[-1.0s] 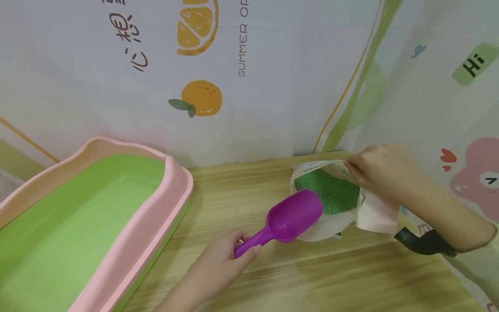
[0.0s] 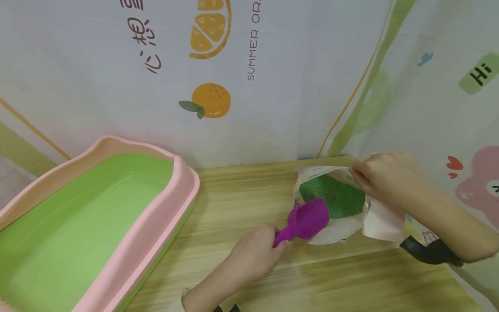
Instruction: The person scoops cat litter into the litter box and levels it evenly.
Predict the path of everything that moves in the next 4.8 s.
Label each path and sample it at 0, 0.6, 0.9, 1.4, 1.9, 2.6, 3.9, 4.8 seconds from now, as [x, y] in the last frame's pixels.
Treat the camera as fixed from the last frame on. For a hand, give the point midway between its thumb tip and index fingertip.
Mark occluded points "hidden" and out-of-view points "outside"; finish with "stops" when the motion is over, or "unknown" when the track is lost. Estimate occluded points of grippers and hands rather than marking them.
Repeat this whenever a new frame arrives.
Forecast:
purple plastic scoop: [305, 222] [303, 219] [305, 220] [308, 220] [313, 220] [317, 217] [319, 212] [319, 208]
left hand: [282, 246] [287, 243] [287, 238] [289, 230] [296, 222] [300, 224] [305, 224] [307, 219]
right hand: [360, 177] [357, 178] [356, 179] [357, 178] [355, 180] [353, 180] [349, 186] [350, 188]

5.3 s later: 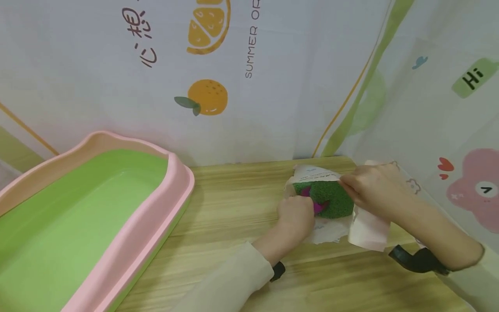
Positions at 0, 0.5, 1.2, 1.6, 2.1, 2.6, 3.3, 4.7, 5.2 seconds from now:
purple plastic scoop: [314, 205] [313, 202] [311, 203] [312, 201] [313, 201] [318, 198] [319, 198] [290, 227] [262, 227]
left hand: [302, 217] [303, 217] [304, 220] [303, 218] [305, 220] [306, 222] [304, 227] [269, 265] [240, 273]
right hand: [347, 188] [346, 190] [345, 182] [346, 184] [347, 182] [349, 182] [348, 179] stops

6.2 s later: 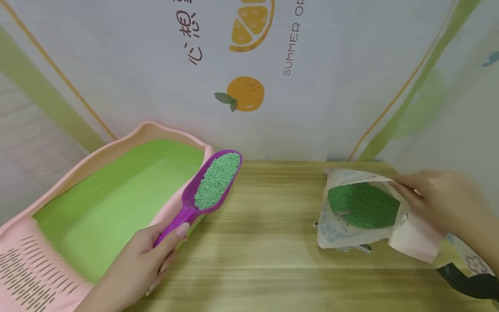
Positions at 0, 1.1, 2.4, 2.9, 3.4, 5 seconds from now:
purple plastic scoop: [207, 189] [131, 179] [118, 196] [120, 203] [119, 204] hidden
left hand: [177, 240] [109, 219] [88, 221] stops
right hand: [388, 183] [386, 187] [387, 191] [385, 191] stops

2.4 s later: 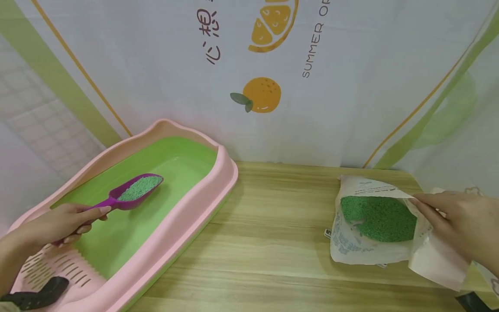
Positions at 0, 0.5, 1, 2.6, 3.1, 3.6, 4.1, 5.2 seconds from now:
purple plastic scoop: [131, 193] [133, 200] [132, 201] hidden hidden [137, 167] [156, 161] [238, 192]

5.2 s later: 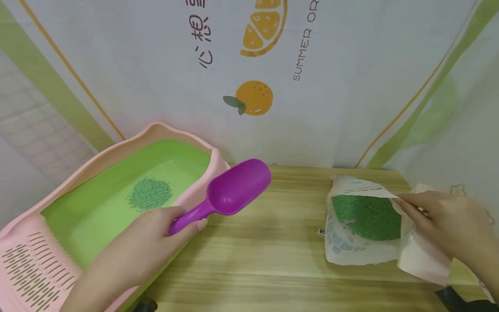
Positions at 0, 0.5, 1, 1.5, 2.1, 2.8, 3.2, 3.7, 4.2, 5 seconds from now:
purple plastic scoop: [230, 192] [291, 239] [326, 246] [336, 238] [341, 240] [347, 236] [352, 234] [357, 230] [359, 228] [364, 226]
left hand: [191, 231] [250, 269] [285, 272] [302, 261] [313, 258] [322, 246] [329, 245] [337, 243] [340, 246] unknown

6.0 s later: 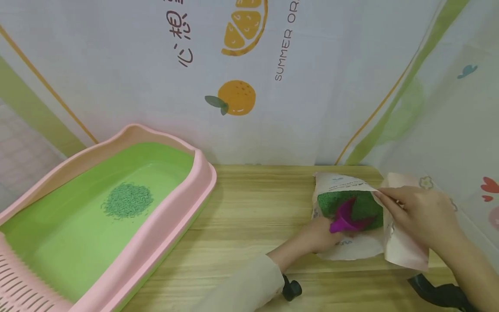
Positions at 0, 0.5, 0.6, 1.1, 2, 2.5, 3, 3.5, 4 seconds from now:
purple plastic scoop: [349, 218] [347, 215] [345, 216] [336, 216] [313, 226] [272, 217] [221, 186] [173, 178] [126, 176]
left hand: [333, 239] [325, 243] [323, 245] [311, 247] [283, 265] [242, 262] [194, 237] [138, 232] [87, 225]

